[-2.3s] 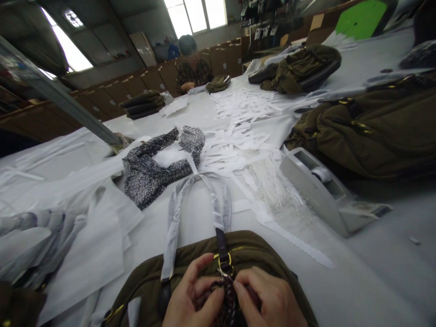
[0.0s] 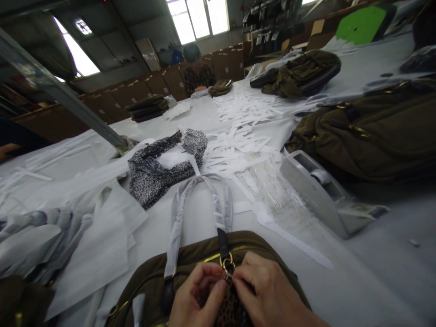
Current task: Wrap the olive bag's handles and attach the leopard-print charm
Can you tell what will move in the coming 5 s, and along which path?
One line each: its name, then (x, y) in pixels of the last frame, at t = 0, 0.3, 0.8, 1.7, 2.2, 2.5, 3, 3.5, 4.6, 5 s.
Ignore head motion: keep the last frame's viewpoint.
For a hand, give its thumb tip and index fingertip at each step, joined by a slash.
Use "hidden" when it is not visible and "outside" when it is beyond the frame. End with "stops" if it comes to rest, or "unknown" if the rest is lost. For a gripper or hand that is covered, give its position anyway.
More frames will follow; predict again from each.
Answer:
leopard-print charm: (231, 307) (226, 306) (221, 305) (231, 289) (227, 301) (232, 301) (232, 301) (236, 295) (234, 286) (234, 285)
right hand: (240, 278)/(242, 296) (240, 284)/(246, 304) (237, 280)/(233, 297) (239, 276)/(223, 259) (235, 285)/(219, 289) (247, 300)/(231, 282) (231, 275)/(227, 280) (247, 259)/(240, 267) (232, 255)/(226, 263) (240, 259)/(238, 270)

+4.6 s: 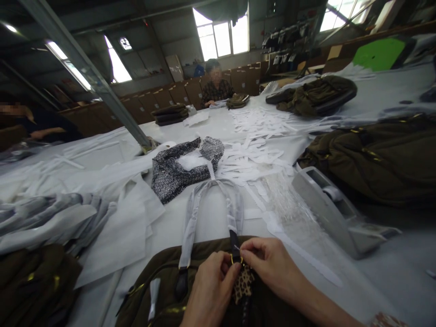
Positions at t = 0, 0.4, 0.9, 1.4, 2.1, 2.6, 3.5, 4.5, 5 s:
leopard-print charm: (244, 282) (243, 283) (242, 279) (244, 279) (231, 285) stops
left hand: (235, 262)/(235, 263) (232, 266)/(236, 263) (232, 265)/(237, 262) (233, 264)/(240, 262) (225, 246)/(225, 251) (229, 248)/(227, 249) (229, 253)/(231, 255) (229, 259)/(232, 263) (228, 245)/(230, 252)
right hand: (245, 253)/(238, 260) (251, 259)/(248, 269) (245, 256)/(243, 269) (245, 258)/(240, 267) (248, 246)/(244, 245) (247, 236)/(246, 227) (232, 253)/(234, 248) (232, 261)/(230, 269) (235, 252)/(228, 248)

